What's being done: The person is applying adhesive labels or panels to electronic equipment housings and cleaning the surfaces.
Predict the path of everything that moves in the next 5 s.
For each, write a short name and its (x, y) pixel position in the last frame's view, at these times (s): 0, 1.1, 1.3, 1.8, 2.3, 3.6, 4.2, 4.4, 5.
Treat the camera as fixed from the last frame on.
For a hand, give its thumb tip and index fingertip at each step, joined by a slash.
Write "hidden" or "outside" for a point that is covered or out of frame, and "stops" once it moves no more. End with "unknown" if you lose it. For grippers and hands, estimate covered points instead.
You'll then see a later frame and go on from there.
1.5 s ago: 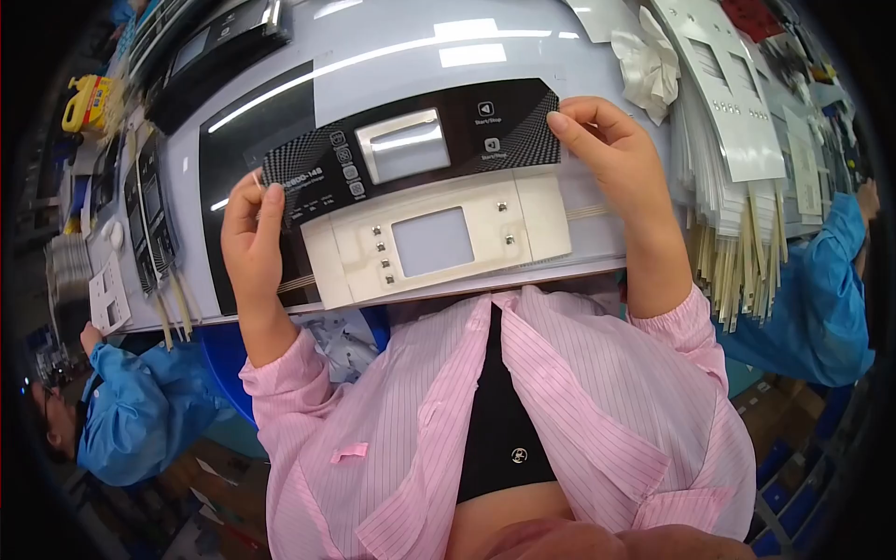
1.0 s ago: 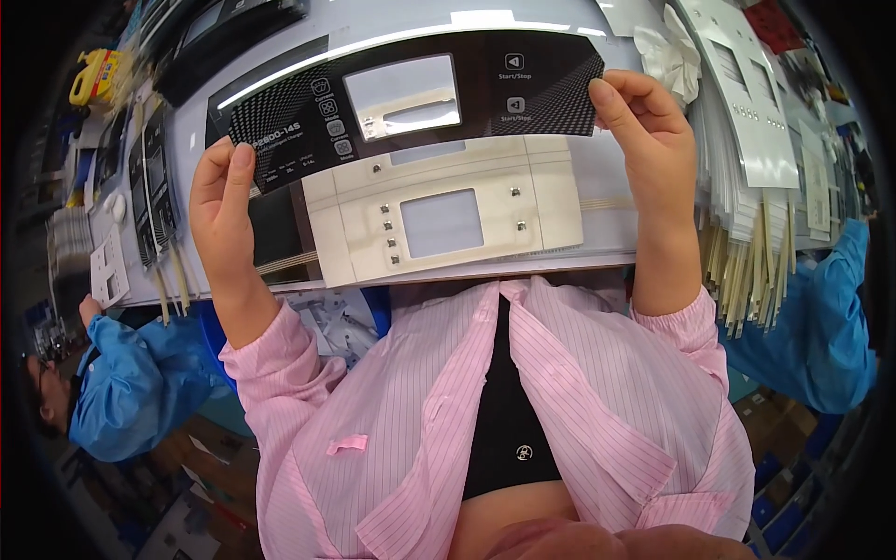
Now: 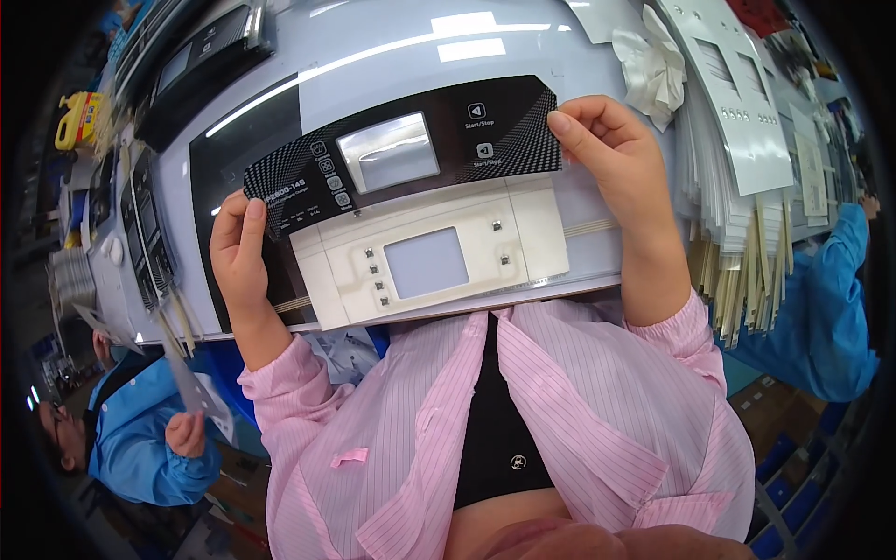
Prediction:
black control panel overlay with clear window: (402, 147) (323, 215) (359, 227) (40, 206) hidden hidden hidden (32, 257) (35, 208)
left hand: (256, 205)/(263, 209) (336, 416)/(319, 205) (389, 366)/(362, 186) (152, 192)/(152, 83) unknown
right hand: (555, 118)/(553, 115) (580, 197)/(581, 206) (578, 200)/(586, 218) (591, 180)/(626, 138) (741, 347)/(740, 327) unknown

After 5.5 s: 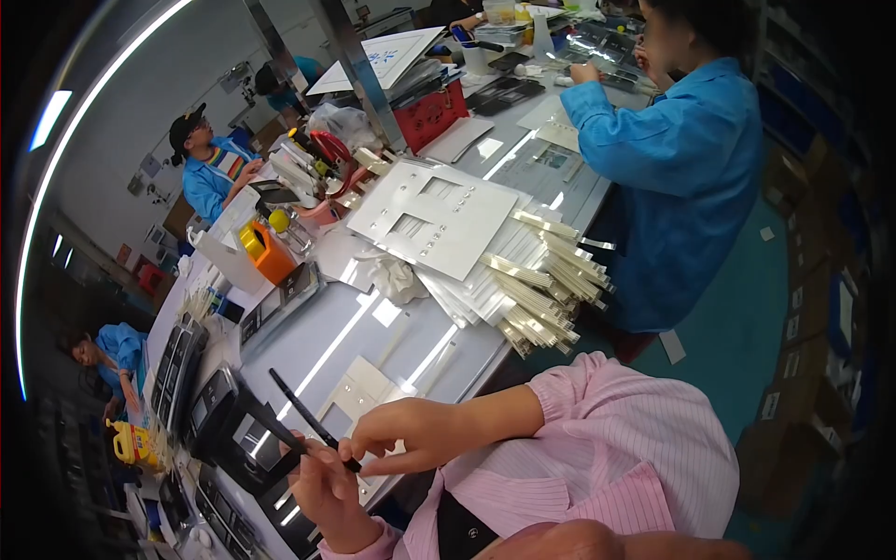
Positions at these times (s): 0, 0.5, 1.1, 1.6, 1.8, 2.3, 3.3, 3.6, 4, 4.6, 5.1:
black control panel overlay with clear window: (252, 434) (296, 431) (287, 431) (286, 429) (292, 444) (251, 431) (165, 409) (128, 394) (131, 395) (122, 399) (121, 398)
black marker pen: (314, 420) (365, 403) (384, 400) (368, 401) (376, 413) (374, 296) (271, 311) (273, 310) (275, 308) (259, 329) (259, 327)
left hand: (298, 458)/(291, 432) (344, 464)/(332, 432) (312, 451)/(317, 427) (316, 456)/(325, 423) (341, 461)/(332, 433) (281, 438)/(276, 417) unknown
right hand: (370, 475)/(366, 457) (356, 394)/(358, 418) (354, 392)/(372, 419) (341, 402)/(364, 430) (350, 422)/(373, 443) (376, 286)/(347, 284) (223, 315)/(207, 302) (225, 326)/(212, 310) (227, 317)/(212, 307) (222, 340)/(205, 332) (224, 341)/(210, 334)

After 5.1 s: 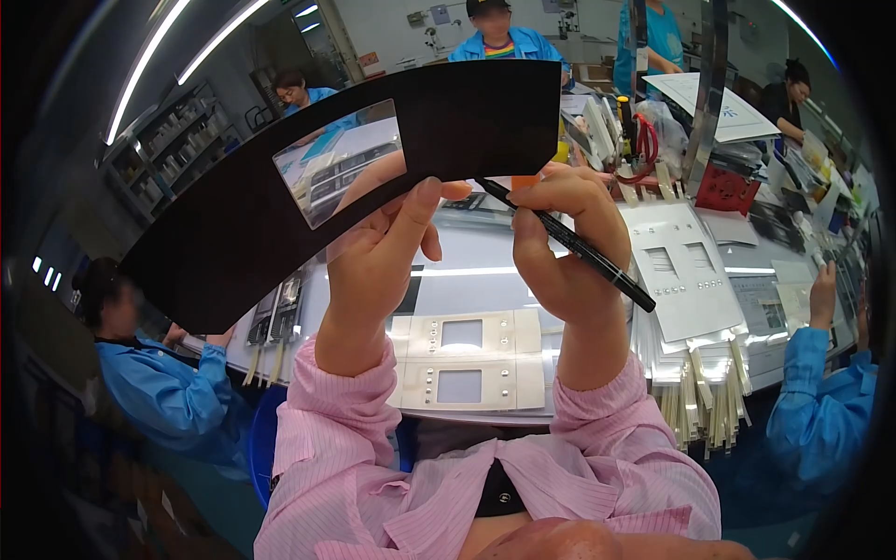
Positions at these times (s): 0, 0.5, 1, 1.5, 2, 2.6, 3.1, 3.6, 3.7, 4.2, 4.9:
black control panel overlay with clear window: (354, 154) (356, 159) (358, 163) (357, 165) (356, 166) (353, 167) (352, 166) (352, 165) (345, 163) (213, 72) (389, 107)
black marker pen: (571, 241) (600, 235) (602, 233) (603, 237) (603, 236) (602, 236) (606, 234) (608, 231) (609, 235) (622, 225) (622, 231)
right hand: (520, 215)/(527, 201) (556, 195)/(555, 175) (553, 194)/(552, 174) (555, 198)/(552, 177) (544, 203)/(551, 185) (542, 203)/(549, 187) (559, 195)/(559, 176) (562, 195)/(563, 176) (566, 201)/(568, 181) (588, 213)/(618, 187) (586, 198)/(591, 173)

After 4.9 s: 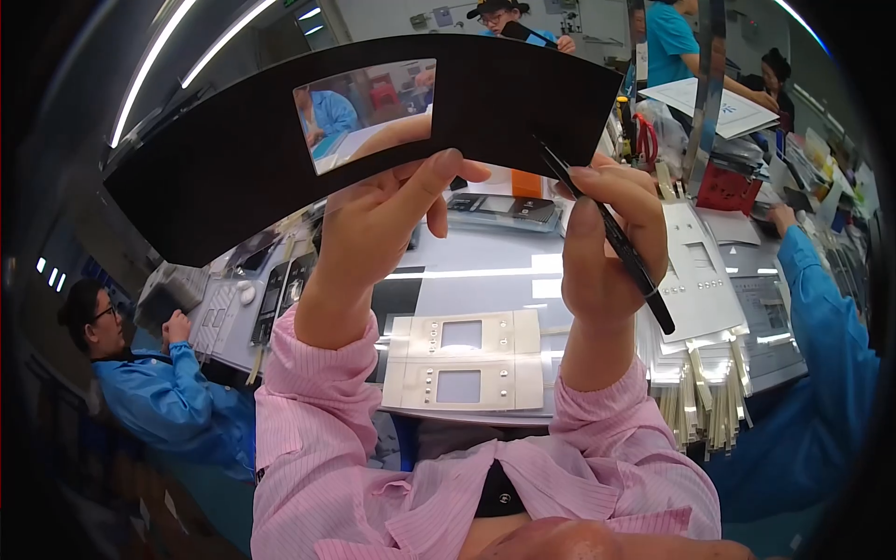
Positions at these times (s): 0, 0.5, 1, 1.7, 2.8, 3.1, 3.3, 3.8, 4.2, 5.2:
black control panel overlay with clear window: (381, 112) (379, 126) (322, 94) (221, 48) (204, 39) (296, 58) (371, 118) (373, 139) (398, 111) (392, 128)
black marker pen: (612, 231) (594, 231) (595, 233) (620, 241) (620, 243) (624, 235) (616, 236) (591, 234) (615, 212) (606, 214)
right hand: (575, 198)/(580, 173) (555, 197)/(552, 171) (554, 201)/(549, 177) (601, 238)/(608, 199) (585, 223)/(598, 201) (592, 218)/(606, 195) (581, 206)/(590, 181) (550, 201)/(556, 178) (589, 189)/(586, 165) (570, 189)/(572, 164)

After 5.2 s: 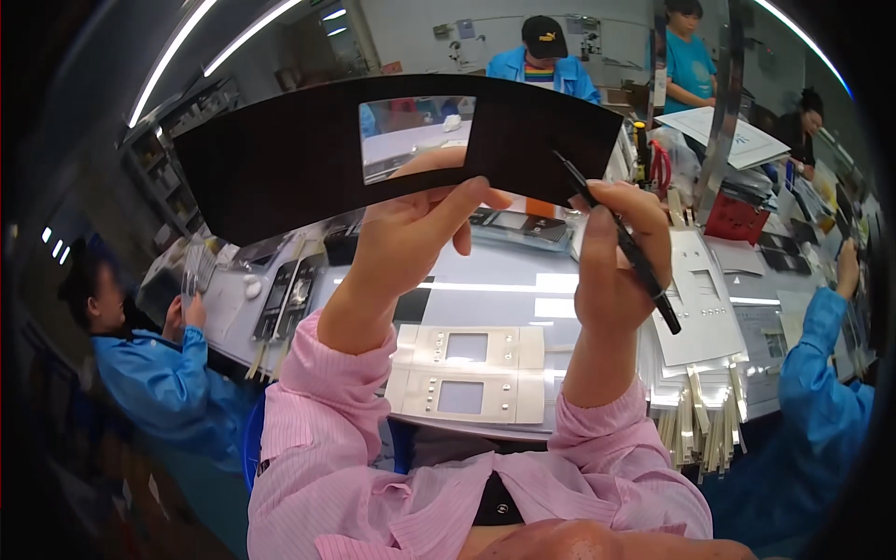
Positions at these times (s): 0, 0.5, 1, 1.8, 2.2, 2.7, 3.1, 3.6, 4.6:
black control panel overlay with clear window: (424, 137) (433, 146) (432, 149) (389, 131) (384, 135) (384, 128) (343, 11) outside (366, 208)
black marker pen: (623, 238) (618, 245) (624, 249) (633, 247) (620, 251) (649, 254) (675, 271) (682, 270) (468, 249)
left hand: (476, 186)/(485, 160) (484, 193)/(493, 166) (484, 195)/(492, 168) (460, 172)/(465, 141) (458, 176)/(464, 145) (454, 170)/(456, 139) (436, 42)/(463, 35) (488, 33)/(502, 44) (369, 255)/(389, 221)
right hand: (591, 212)/(595, 188) (583, 208)/(585, 189) (582, 213)/(591, 191) (588, 212)/(606, 192) (573, 215)/(588, 194) (609, 219)/(627, 197) (663, 258)/(677, 225) (673, 273)/(686, 235) (439, 254)/(442, 257)

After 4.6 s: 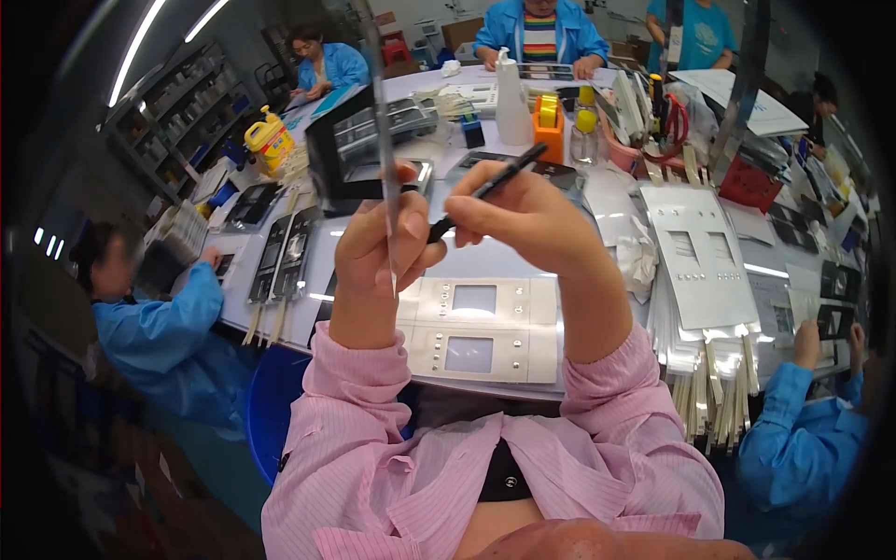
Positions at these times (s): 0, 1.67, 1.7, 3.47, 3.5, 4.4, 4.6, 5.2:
black control panel overlay with clear window: (367, 147) (331, 264) (332, 261) (476, 282) stops
left hand: (372, 201)/(395, 161) (367, 282)/(380, 274) (366, 280)/(379, 272) (374, 297)/(377, 294) (375, 296)/(377, 294) (385, 281)/(387, 277) (379, 280)/(383, 277) (376, 279)/(377, 276)
right hand: (452, 197)/(455, 201) (656, 88)/(667, 74) (651, 83)/(658, 67) (572, 289)/(570, 282) stops

